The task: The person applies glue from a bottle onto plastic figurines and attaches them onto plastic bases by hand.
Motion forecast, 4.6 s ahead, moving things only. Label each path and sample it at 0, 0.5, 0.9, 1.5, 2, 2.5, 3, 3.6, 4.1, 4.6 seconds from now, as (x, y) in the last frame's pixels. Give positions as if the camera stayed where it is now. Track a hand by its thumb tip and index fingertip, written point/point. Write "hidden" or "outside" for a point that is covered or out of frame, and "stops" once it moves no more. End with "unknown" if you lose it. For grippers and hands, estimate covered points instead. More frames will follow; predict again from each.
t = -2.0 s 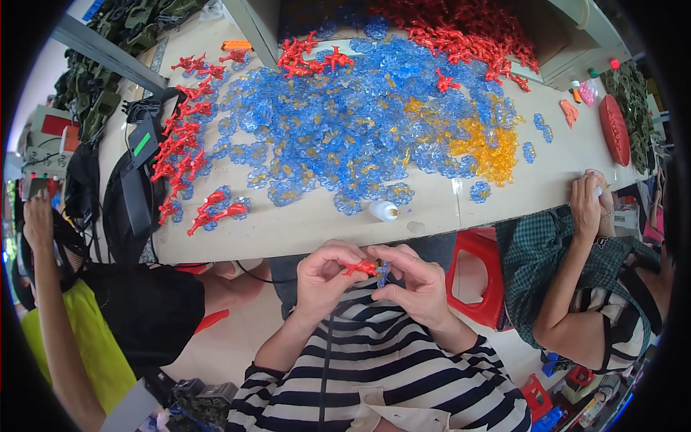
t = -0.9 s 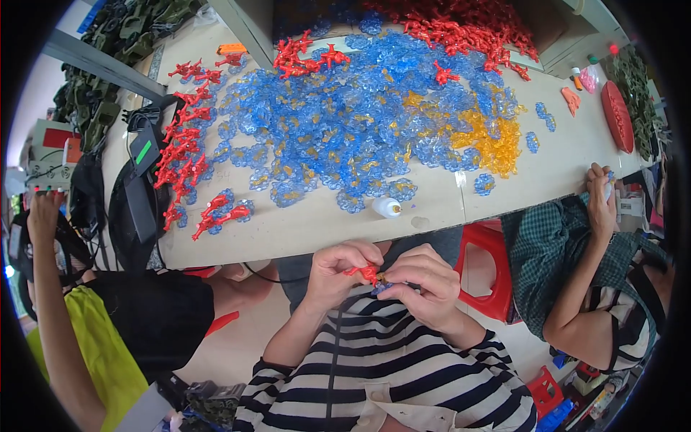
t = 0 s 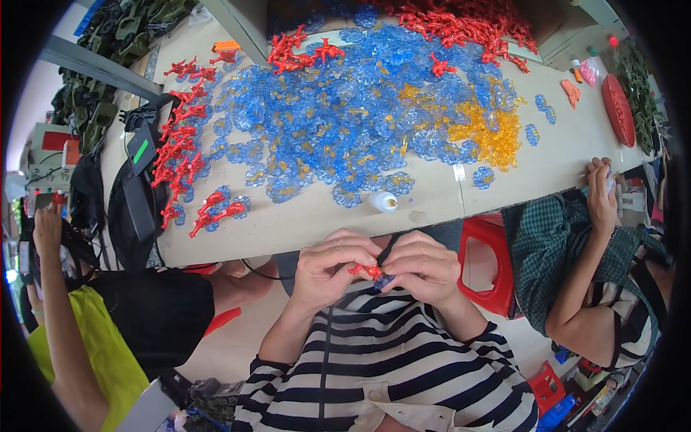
white glue bottle: (383, 201) (383, 201) (383, 201) (386, 200) (392, 206) (391, 210) (393, 209) (395, 209) (422, 211) (422, 240)
red plastic figurine: (367, 271) (367, 270) (359, 275) hidden hidden hidden hidden (239, 217) stops
blue plastic base: (383, 281) (383, 280) (378, 282) hidden hidden hidden hidden (249, 220) stops
red plastic figurine: hidden hidden hidden hidden hidden hidden hidden hidden (272, 191) (340, 239)
red plastic figurine: hidden hidden hidden hidden hidden hidden hidden (317, 148) (323, 188) (323, 188)
left hand: (367, 267)/(371, 260) (367, 267)/(371, 259) (358, 268)/(363, 261) (283, 211)/(267, 195) (308, 63)/(306, 41) (312, 49)/(304, 27) (323, 62)/(326, 50) (314, 146)/(297, 105) (280, 197)/(263, 162) (333, 247)/(334, 218)
right hand: (381, 283)/(387, 268) (378, 283)/(386, 267) (376, 285)/(380, 271) (387, 218)/(403, 185) (388, 215)/(395, 196) (385, 215)/(392, 199) unknown

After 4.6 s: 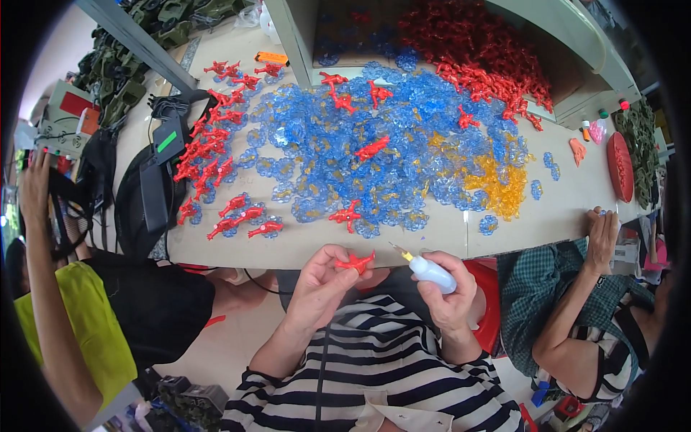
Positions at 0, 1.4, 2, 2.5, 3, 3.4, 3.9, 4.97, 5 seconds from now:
white glue bottle: (431, 273) (423, 291) (420, 292) (407, 252) (394, 244) stops
red plastic figurine: (356, 264) (351, 266) (350, 268) (350, 273) (348, 273) (361, 278) (354, 282) (368, 283) (369, 283)
blue plastic base: (488, 225) (488, 225) (488, 225) (488, 225) (488, 225) (488, 225) (488, 225) (469, 232) (464, 239)
blue plastic base: (413, 220) (413, 220) (413, 220) (413, 220) (418, 218) (435, 237) stops
left hand: (350, 270)/(353, 243) (342, 271)/(346, 259) (345, 275)/(344, 261) (347, 281)/(343, 266) (344, 279)/(350, 261) (347, 282)/(354, 271) (352, 288)/(347, 259) (361, 286)/(366, 269) (362, 287)/(367, 270)
right hand: (417, 281)/(424, 254) (405, 297)/(415, 274) (405, 300)/(411, 278) (399, 259)/(406, 240) (421, 228)/(431, 211) (435, 245)/(443, 224) (431, 244)/(445, 222) (468, 246)/(477, 231) (460, 256)/(468, 240)

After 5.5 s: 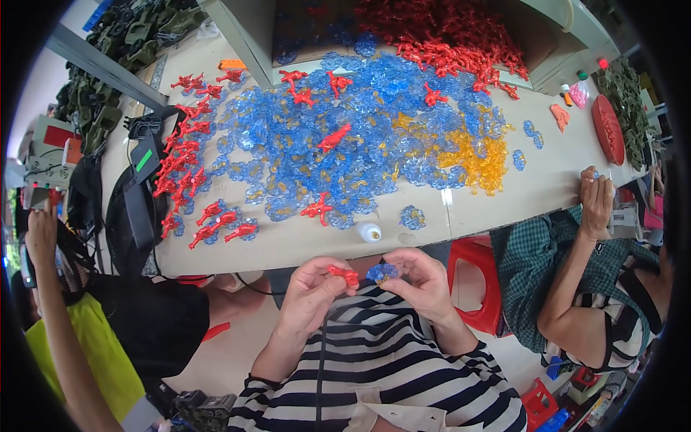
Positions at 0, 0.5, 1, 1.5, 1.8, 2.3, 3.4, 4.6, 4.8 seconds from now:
red plastic figurine: (344, 276) (350, 281) (356, 287) (362, 288) (363, 288) (363, 297) (361, 301) (202, 191) (216, 183)
blue plastic base: (381, 273) (373, 284) (384, 281) (380, 285) (380, 290) (377, 306) (369, 312) hidden hidden
left hand: (339, 283)/(344, 267) (346, 285)/(349, 272) (355, 293)/(350, 286) (356, 293)/(355, 289) (363, 297)/(355, 287) (358, 299)/(358, 296) (353, 306)/(361, 298) (212, 196)/(202, 185) (218, 186)/(208, 174)
right hand: (384, 285)/(384, 262) (376, 296)/(372, 271) (373, 306)/(374, 264) (369, 307)/(370, 268) (374, 305)/(375, 276) (377, 306)/(373, 291) (371, 312)/(373, 299) (387, 272)/(394, 255) (383, 262)/(395, 242)

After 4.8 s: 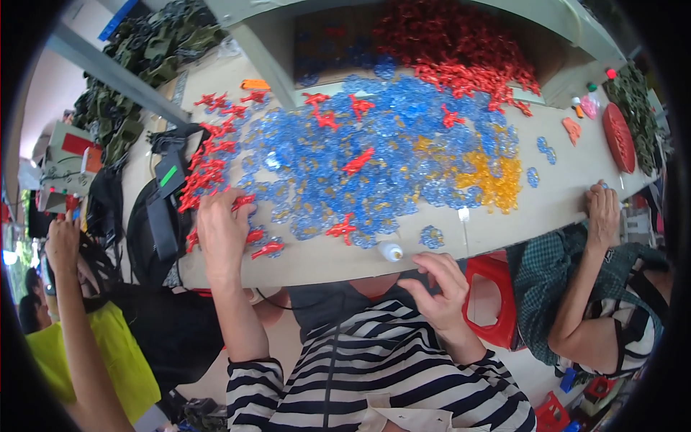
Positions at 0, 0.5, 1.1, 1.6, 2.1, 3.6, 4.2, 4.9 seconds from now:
blue plastic base: (432, 237) (430, 237) (436, 264) (434, 272) (433, 271) (433, 295) (427, 299) (469, 255)
small yellow plastic piece: hidden hidden (440, 265) (438, 277) hidden (437, 294) (466, 262) (498, 221)
left hand: (244, 204)/(236, 192) (397, 303)/(399, 292) (431, 269)/(438, 253) (430, 276)/(439, 266) (428, 274)/(435, 263) (432, 303)/(435, 284) (425, 306)/(432, 298) (462, 264)/(463, 249)
right hand: (404, 280)/(415, 261) (444, 244)/(448, 231) (446, 274)/(452, 261) (440, 281)/(449, 273) (439, 281)/(446, 264) (430, 310)/(443, 309) (433, 317)/(436, 298) (497, 230)/(501, 220)

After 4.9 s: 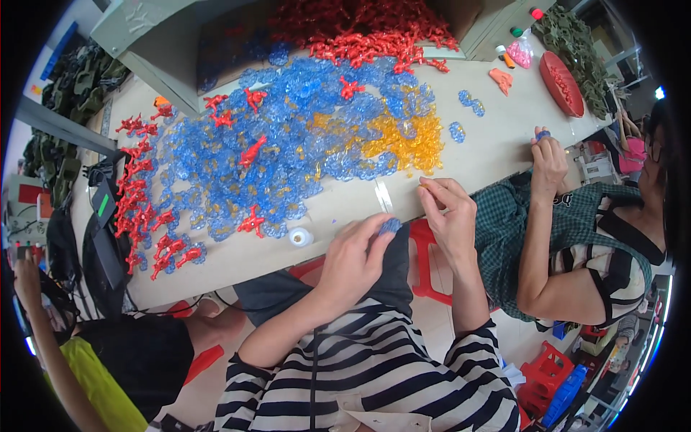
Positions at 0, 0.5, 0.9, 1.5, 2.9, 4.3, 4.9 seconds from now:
white glue bottle: (300, 237) (300, 237) (300, 237) (327, 234) (321, 280) (327, 279) (347, 203)
blue plastic base: (390, 226) (403, 187) stops
red plastic figurine: (252, 222) (252, 222) (252, 222) (255, 227) (272, 267) (277, 268) (275, 276)
left hand: (386, 237)/(386, 221) (406, 222)/(398, 196) (262, 259)/(256, 251) (261, 236)/(251, 221) (260, 267)/(281, 254) (266, 270)/(283, 254) (269, 278)/(284, 265)
right hand: (423, 194)/(425, 182) (437, 175)/(445, 170) (344, 245)/(347, 217) (325, 242)/(325, 218) (316, 289)/(317, 259) (322, 288)/(321, 259) (346, 215)/(353, 191)

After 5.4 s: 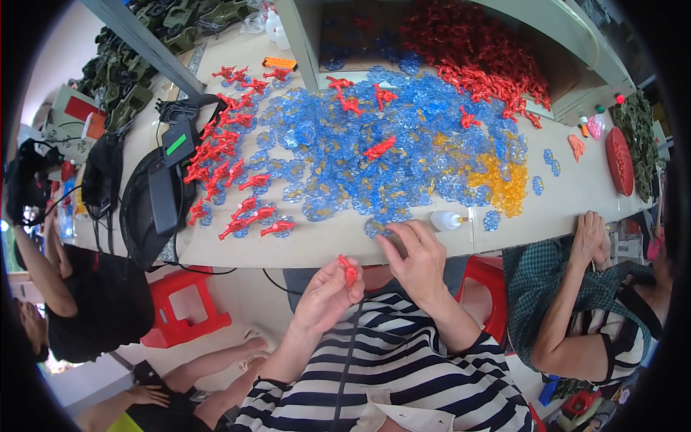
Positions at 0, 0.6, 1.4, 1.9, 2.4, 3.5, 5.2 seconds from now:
white glue bottle: (447, 220) (447, 220) (447, 220) (447, 220) (447, 220) (447, 220) (457, 230)
red plastic figurine: (349, 271) (345, 267) (363, 287) (370, 290) (373, 294) (375, 296) (227, 206)
blue plastic base: (377, 228) (372, 256) (388, 298) (388, 294) (386, 306) (392, 303) (234, 211)
left hand: (337, 268)/(353, 261) (337, 267)/(348, 256) (365, 293)/(361, 277) (371, 294)/(370, 285) (374, 300)/(369, 293) (370, 291)/(380, 290) (380, 165)/(379, 146)
right hand: (388, 240)/(393, 231) (378, 270)/(388, 253) (389, 296)/(391, 287) (390, 295)/(392, 286) (385, 308)/(391, 294) (388, 300)/(390, 289) (441, 237)/(457, 217)

